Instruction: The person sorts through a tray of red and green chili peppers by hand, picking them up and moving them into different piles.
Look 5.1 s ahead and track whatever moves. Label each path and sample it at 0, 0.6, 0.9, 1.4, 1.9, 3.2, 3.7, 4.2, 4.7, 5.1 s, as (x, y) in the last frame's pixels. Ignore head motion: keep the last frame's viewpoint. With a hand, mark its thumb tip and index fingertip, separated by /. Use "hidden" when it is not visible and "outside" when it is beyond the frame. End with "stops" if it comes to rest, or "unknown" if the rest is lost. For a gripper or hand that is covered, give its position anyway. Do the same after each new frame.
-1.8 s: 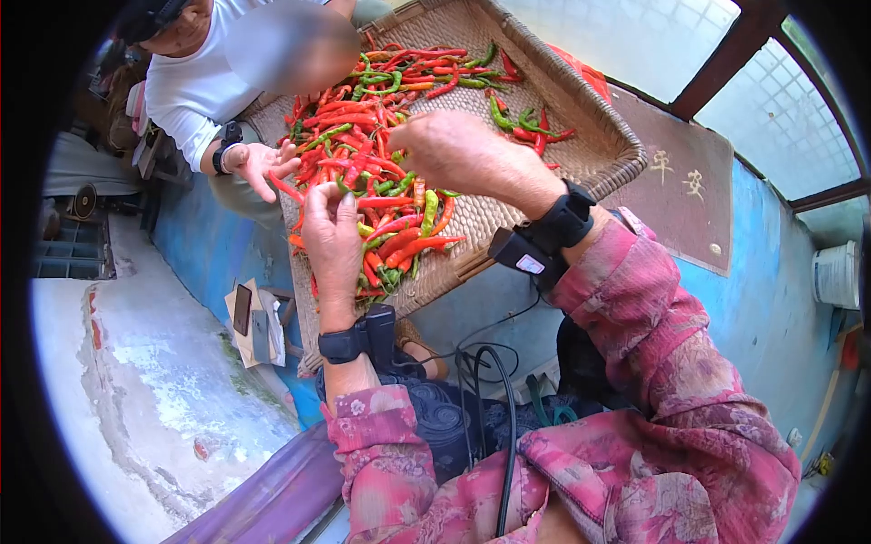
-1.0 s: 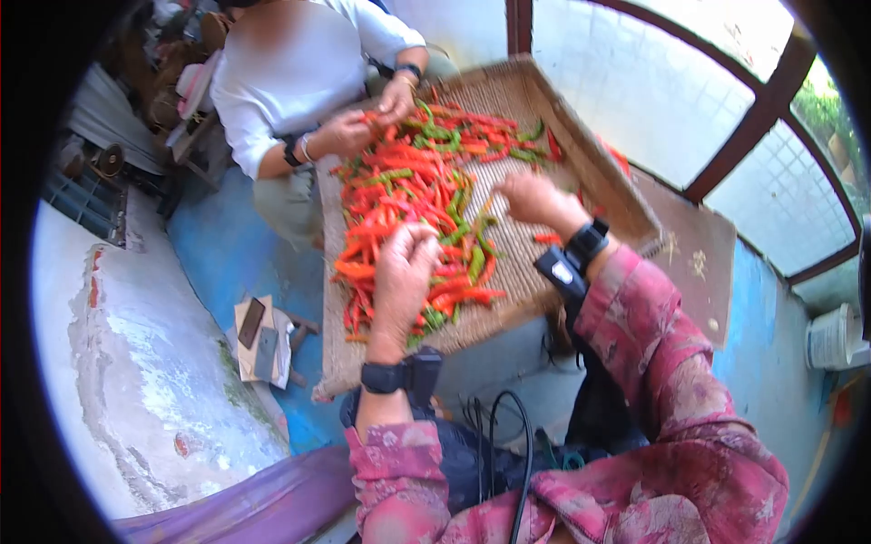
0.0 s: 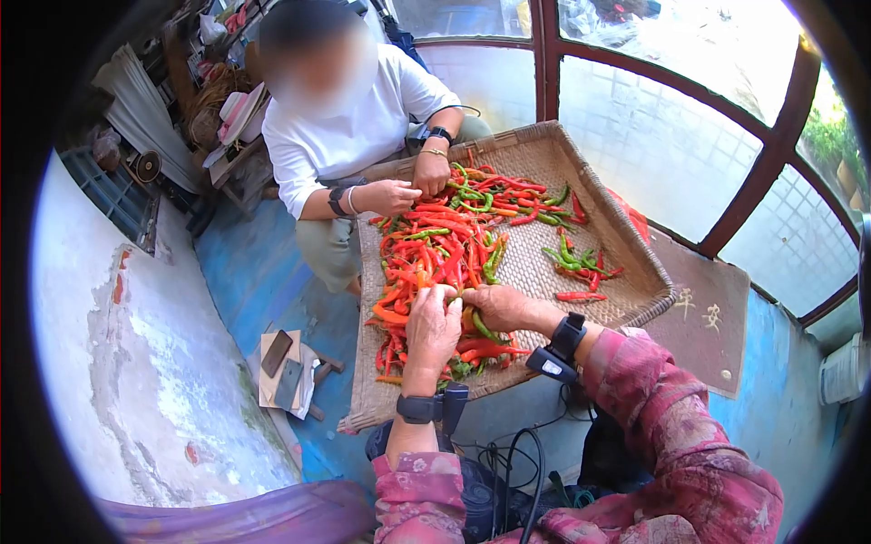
small green chili: (459, 294) (447, 300) (425, 276) (449, 294) hidden hidden hidden hidden hidden hidden
long green chili: hidden hidden hidden hidden hidden hidden (468, 299) (462, 292) (508, 230) (547, 262)
left hand: (457, 302)/(450, 295) (437, 294)/(437, 291) (407, 274)/(417, 279) (412, 276)/(426, 299) (477, 330)/(461, 321) (472, 297)/(465, 300) (448, 295)/(443, 290) (461, 290)/(451, 295) (449, 292)/(446, 290) (463, 324)/(466, 318)
right hand: (473, 314)/(464, 302) (466, 346)/(454, 335) (462, 369)/(455, 361) (453, 305)/(460, 291) (533, 254)/(535, 236) (475, 297)/(475, 289) (555, 219)/(560, 211) (492, 294)/(496, 284) (536, 247)/(543, 245) (482, 301)/(491, 299)

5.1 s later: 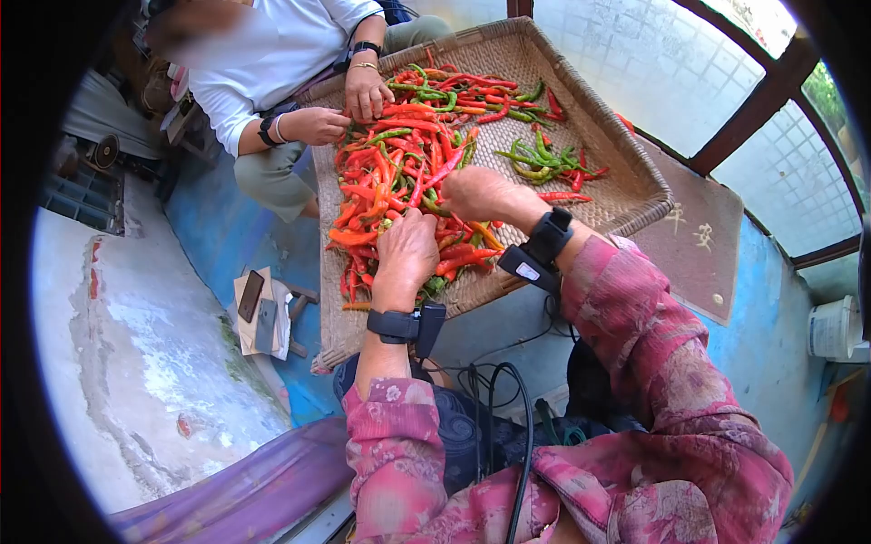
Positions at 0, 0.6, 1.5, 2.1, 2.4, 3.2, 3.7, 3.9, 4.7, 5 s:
olive green chili: hidden (426, 194) (507, 134) (507, 134) (507, 134) (507, 134) (507, 134) hidden hidden hidden
plump light green chili: (484, 218) (484, 218) (455, 198) (431, 183) (366, 165) (500, 82) hidden hidden hidden hidden
plump red chili: hidden hidden hidden hidden hidden (395, 200) (399, 211) (420, 130) (525, 143) (525, 143)
left hand: (426, 234)/(430, 227) (408, 207)/(402, 198) (404, 210)/(400, 201) (434, 199)/(409, 188) (388, 186)/(386, 195) (376, 185)/(377, 186) (366, 187)/(396, 186) (389, 184)/(390, 174) (435, 220)/(427, 217) (430, 221)/(424, 216)
right hand: (446, 206)/(457, 204) (445, 185)/(448, 190) (487, 234)/(475, 220) (443, 187)/(426, 164) (429, 176)/(417, 146) (492, 99)/(504, 96) (418, 225)/(421, 208) (437, 166)/(444, 159) (458, 164)/(474, 156) (429, 175)/(440, 167)

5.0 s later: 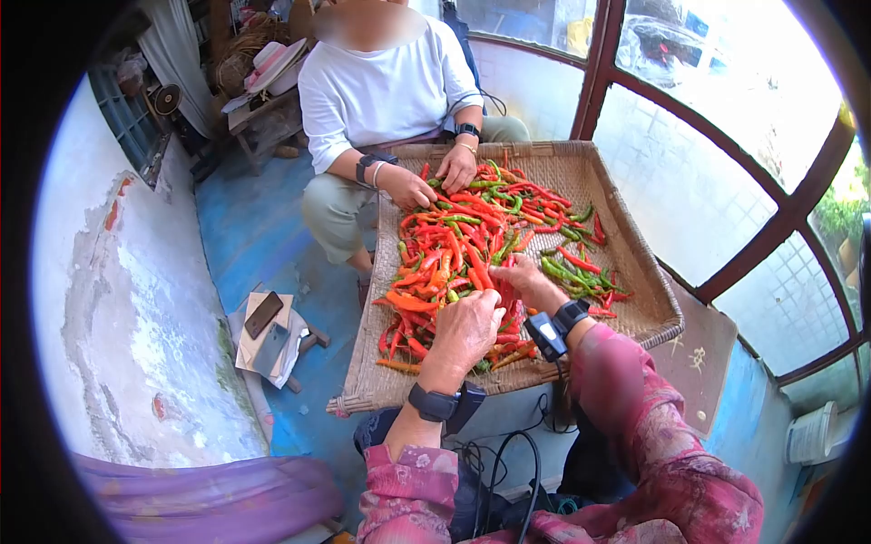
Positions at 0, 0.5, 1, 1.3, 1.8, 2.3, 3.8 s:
long red chili: hidden hidden (496, 306) (502, 275) (599, 269) (599, 269) hidden
thin yellow-green chili: hidden hidden (462, 266) (483, 282) (462, 265) (472, 267) hidden
left hand: (499, 309)/(493, 303) (473, 294)/(461, 278) (468, 281)/(469, 276) (503, 298)/(493, 290) (461, 266)/(474, 273) (470, 269)/(480, 262) (495, 314)/(498, 302)
right hand: (491, 267)/(498, 262) (479, 312)/(482, 300) (508, 266)/(495, 269) (522, 249)/(512, 252) (534, 268)/(531, 255) (462, 303)/(467, 279) (572, 251)/(576, 244)

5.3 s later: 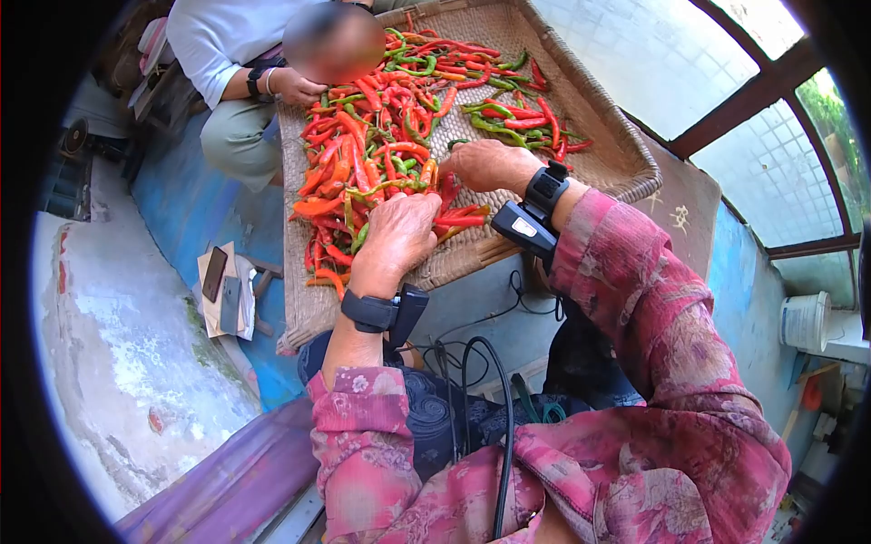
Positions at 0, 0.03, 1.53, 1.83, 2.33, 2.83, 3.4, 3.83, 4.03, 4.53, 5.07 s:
red chili: hidden hidden (356, 161) (381, 125) hidden hidden hidden hidden hidden hidden hidden
short red chili: hidden hidden (321, 167) (318, 172) (332, 175) (336, 173) (352, 179) (365, 185) (368, 185) (363, 183) (372, 184)
left hand: (426, 231)/(425, 215) (427, 230)/(425, 215) (370, 166)/(367, 154) (348, 163)/(346, 161) (354, 161)/(350, 168) (354, 165)/(345, 167) (353, 160)/(340, 151) (378, 172)/(358, 178) (384, 174)/(363, 176) (373, 175)/(358, 168) (380, 181)/(364, 172)
right hand: (466, 181)/(446, 177) (466, 181)/(447, 177) (373, 160)/(379, 160) (385, 148)/(390, 144) (468, 121)/(462, 104) (371, 190)/(360, 175) (487, 92)/(493, 77) (401, 201)/(412, 179) (389, 207)/(406, 193) (458, 95)/(460, 94) (453, 193)/(445, 177)

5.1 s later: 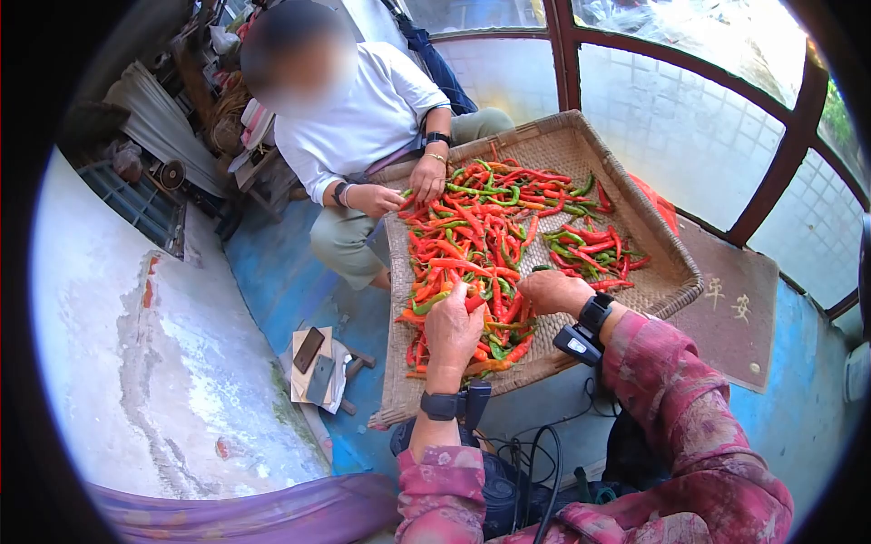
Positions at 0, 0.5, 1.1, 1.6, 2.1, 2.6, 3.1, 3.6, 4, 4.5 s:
short red chili: (474, 303) (480, 304) (481, 303) (460, 294) (473, 301) (463, 296) (471, 298) (464, 293) (454, 291) (449, 293)
small orange chili: hidden hidden hidden (512, 276) (515, 255) (558, 243) (590, 233) (590, 233) (590, 233) hidden
long orange chili: hidden hidden hidden hidden (460, 268) (474, 264) (483, 268) (471, 266) (450, 264) (442, 264)
tapered red chili: hidden hidden hidden hidden hidden hidden hidden (528, 255) (520, 237) (511, 269)
left hand: (480, 301)/(468, 293) (485, 305)/(471, 296) (486, 305)/(475, 293) (471, 289)/(465, 289) (500, 293)/(485, 285) (482, 282)/(472, 295) (494, 288)/(480, 293) (479, 282)/(467, 282) (473, 277)/(462, 274) (469, 282)/(453, 274)
right hand: (536, 310)/(529, 297) (531, 301)/(527, 290) (536, 307)/(534, 299) (491, 288)/(502, 290) (486, 265)/(491, 281) (577, 209)/(583, 198) (543, 324)/(531, 306) (525, 294)/(532, 290) (502, 273)/(507, 273) (518, 284)/(528, 277)

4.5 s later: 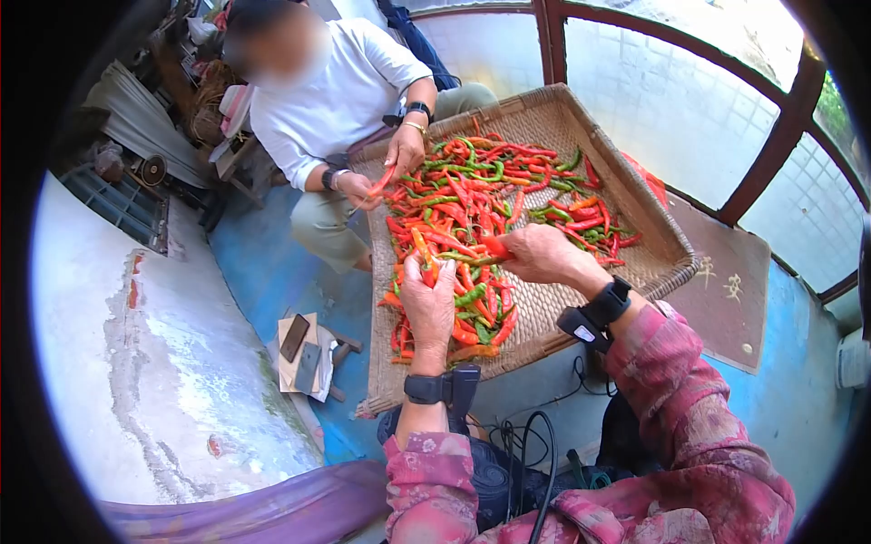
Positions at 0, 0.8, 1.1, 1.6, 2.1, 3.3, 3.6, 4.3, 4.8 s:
short red chili: (430, 275) (450, 279) (456, 278) (457, 278) (447, 274) (435, 273) (437, 276) (392, 268) (403, 261)
long orange chili: (421, 245) (451, 252) (460, 254) (511, 221) (553, 255) (553, 255) (553, 255) (553, 255) hidden
tapered red chili: (495, 248) (484, 229) (549, 200) hidden hidden hidden hidden hidden hidden
slim orange-red chili: hidden hidden hidden hidden hidden (463, 284) (530, 206) hidden hidden
large red chili: hidden hidden hidden hidden hidden hidden hidden (450, 259) (488, 239)
left hand: (451, 263)/(434, 254) (469, 266)/(453, 268) (478, 271)/(463, 265) (478, 268)/(474, 270) (467, 267)/(467, 267) (456, 269)/(459, 263) (454, 271)/(455, 266) (410, 256)/(410, 252) (423, 248)/(423, 251)
right hand: (503, 264)/(514, 255) (497, 257)/(509, 255) (559, 214)/(568, 213) (507, 192)/(511, 204) (487, 293)/(482, 280) (467, 299)/(473, 292) (552, 223)/(551, 221) (460, 287)/(466, 286) (479, 251)/(482, 263)

